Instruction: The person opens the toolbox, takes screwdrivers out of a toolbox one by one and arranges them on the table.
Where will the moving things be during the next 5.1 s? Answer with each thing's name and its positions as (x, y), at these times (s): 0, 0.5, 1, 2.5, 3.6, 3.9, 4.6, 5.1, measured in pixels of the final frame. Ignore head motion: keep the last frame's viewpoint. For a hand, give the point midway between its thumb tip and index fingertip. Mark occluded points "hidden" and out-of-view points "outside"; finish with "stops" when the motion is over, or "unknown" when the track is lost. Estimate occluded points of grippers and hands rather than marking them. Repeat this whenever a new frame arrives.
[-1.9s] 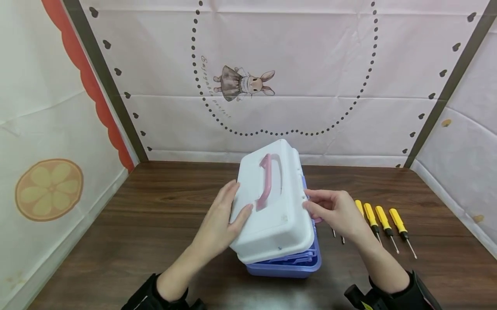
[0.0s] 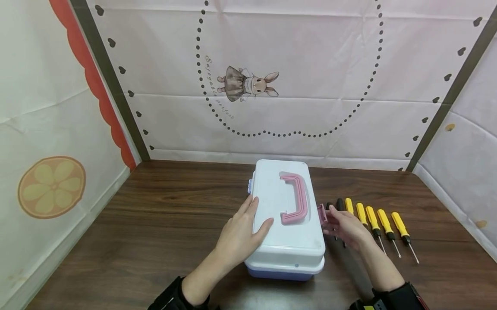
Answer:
blue toolbox with white lid and pink handle: (284, 219) (285, 219) (285, 220) (284, 219) (280, 218) (276, 217) (274, 211) (275, 212)
right hand: (313, 208) (307, 210) (307, 207) (304, 184) (280, 169) (288, 173) (307, 198) (304, 216)

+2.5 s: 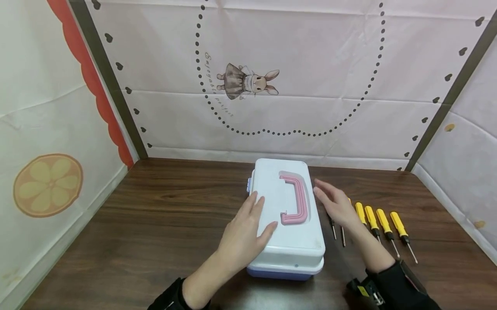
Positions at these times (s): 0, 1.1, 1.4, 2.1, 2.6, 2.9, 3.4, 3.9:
blue toolbox with white lid and pink handle: (284, 219) (280, 218) (275, 217) (274, 211) (275, 212) (276, 211) (276, 193) hidden
left hand: (261, 210) (311, 246) (303, 250) (241, 229) (221, 217) (226, 214) (231, 194) unknown
right hand: (303, 184) (280, 168) (288, 172) (307, 198) (304, 216) (304, 217) (301, 195) unknown

